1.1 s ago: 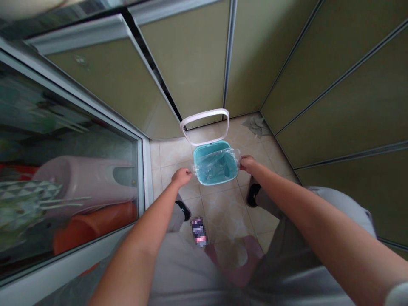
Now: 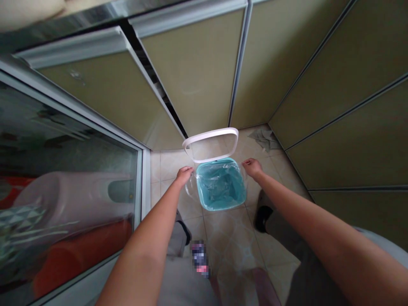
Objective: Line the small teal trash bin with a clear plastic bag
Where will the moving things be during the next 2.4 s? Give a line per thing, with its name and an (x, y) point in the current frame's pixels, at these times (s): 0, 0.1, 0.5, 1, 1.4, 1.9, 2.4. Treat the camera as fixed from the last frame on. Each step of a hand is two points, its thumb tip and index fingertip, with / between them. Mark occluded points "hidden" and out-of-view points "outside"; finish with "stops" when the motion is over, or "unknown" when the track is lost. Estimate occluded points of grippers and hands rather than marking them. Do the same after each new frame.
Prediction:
white hinged bin rim: (211, 145) (211, 145) (211, 145) (211, 145) (210, 145) (221, 187) (220, 185)
left hand: (193, 169)/(194, 172) (194, 167)/(195, 170) (195, 164)/(196, 166) (196, 165)/(197, 166) (189, 154)/(190, 155) (198, 192)/(196, 183) (203, 203)/(197, 182)
right hand: (242, 163)/(243, 164) (243, 163)/(243, 164) (242, 161)/(244, 164) (241, 164)/(242, 167) (242, 141)/(239, 139) (241, 177)/(241, 175) (224, 195)/(222, 190)

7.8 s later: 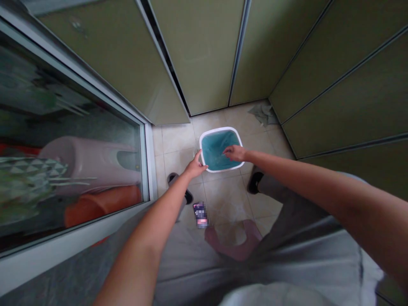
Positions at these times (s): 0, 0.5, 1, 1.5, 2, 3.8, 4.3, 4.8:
white hinged bin rim: (221, 150) (224, 157) (224, 157) (224, 157) (224, 157) (211, 113) stops
left hand: (207, 167)/(200, 151) (211, 196)/(209, 187) (208, 187)/(208, 177) unknown
right hand: (226, 155)/(224, 155) (257, 198)/(250, 193) (249, 191)/(242, 177) unknown

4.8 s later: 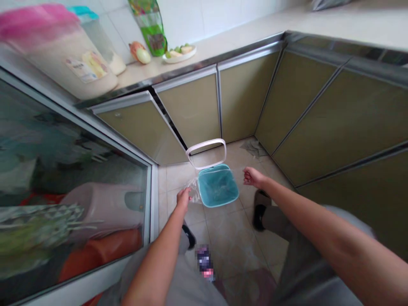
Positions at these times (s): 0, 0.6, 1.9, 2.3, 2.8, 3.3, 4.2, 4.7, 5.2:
clear plastic bag: (216, 185) (229, 243) (221, 222) (223, 227) (229, 239) (228, 241) (228, 240) (225, 248) (225, 248)
white hinged bin rim: (207, 154) (207, 154) (207, 154) (207, 154) (207, 154) (207, 156) (216, 188) stops
right hand: (243, 172)/(247, 174) (295, 250)/(313, 260) (250, 194)/(250, 196) (254, 195)/(256, 195) (261, 197)/(260, 201) (218, 150)/(215, 138) (240, 230)/(248, 233) (238, 195)/(253, 211) (245, 125)/(243, 153)

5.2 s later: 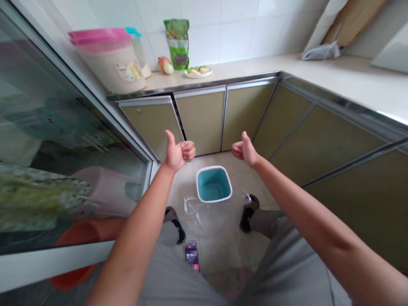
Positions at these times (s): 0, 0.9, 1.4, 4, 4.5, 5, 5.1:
clear plastic bag: (218, 223) (214, 220) (213, 218) hidden outside (227, 251) (224, 238)
left hand: (164, 141)/(178, 161) (189, 205)/(185, 204) (187, 210)/(186, 209) unknown
right hand: (245, 133)/(241, 154) (227, 203)/(225, 202) (228, 204)/(223, 203) unknown

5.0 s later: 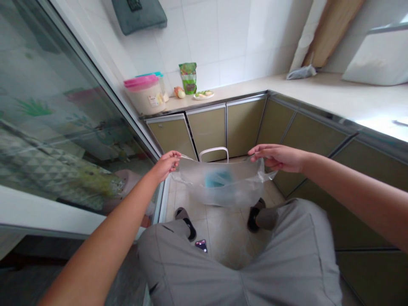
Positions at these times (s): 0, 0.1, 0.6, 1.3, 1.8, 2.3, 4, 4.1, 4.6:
clear plastic bag: (220, 181) (218, 175) (218, 170) (223, 181) (225, 174) (222, 169) (220, 182) stops
left hand: (181, 161)/(180, 157) (180, 158)/(181, 151) (185, 165)/(190, 163) (190, 184)/(194, 169) (194, 179)/(193, 159) (194, 183)/(193, 163) (203, 171)/(206, 169) (201, 171)/(204, 168) (209, 189)/(213, 186)
right hand: (253, 156)/(250, 155) (251, 150)/(248, 147) (243, 157)/(245, 156) (253, 159)/(252, 159) (257, 142)/(251, 141) (255, 152)/(250, 153) (217, 191)/(215, 192) (219, 190)/(218, 190) (238, 187)/(234, 184)

